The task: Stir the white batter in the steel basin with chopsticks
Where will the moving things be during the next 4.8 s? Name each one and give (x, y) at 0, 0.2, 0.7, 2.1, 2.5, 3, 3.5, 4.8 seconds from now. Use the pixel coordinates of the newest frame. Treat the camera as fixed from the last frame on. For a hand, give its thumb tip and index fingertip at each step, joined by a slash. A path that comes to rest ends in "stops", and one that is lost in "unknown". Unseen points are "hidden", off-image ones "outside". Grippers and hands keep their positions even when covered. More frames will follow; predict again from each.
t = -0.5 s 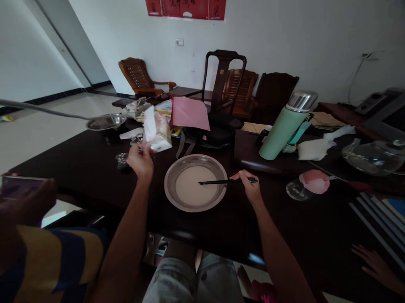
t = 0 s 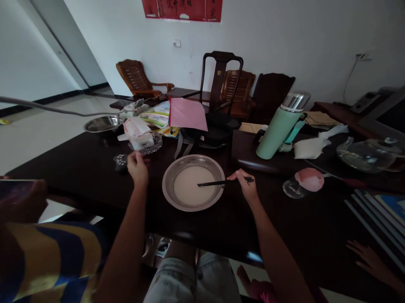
pair of black chopsticks: (225, 183) (215, 184) (218, 180) (226, 180) stops
left hand: (139, 153)/(138, 150) (159, 166)/(168, 165) (167, 171)/(174, 173) (169, 166)/(174, 170) stops
right hand: (236, 171)/(229, 182) (226, 176)/(221, 183) (228, 175)/(223, 180) (235, 172)/(228, 180) stops

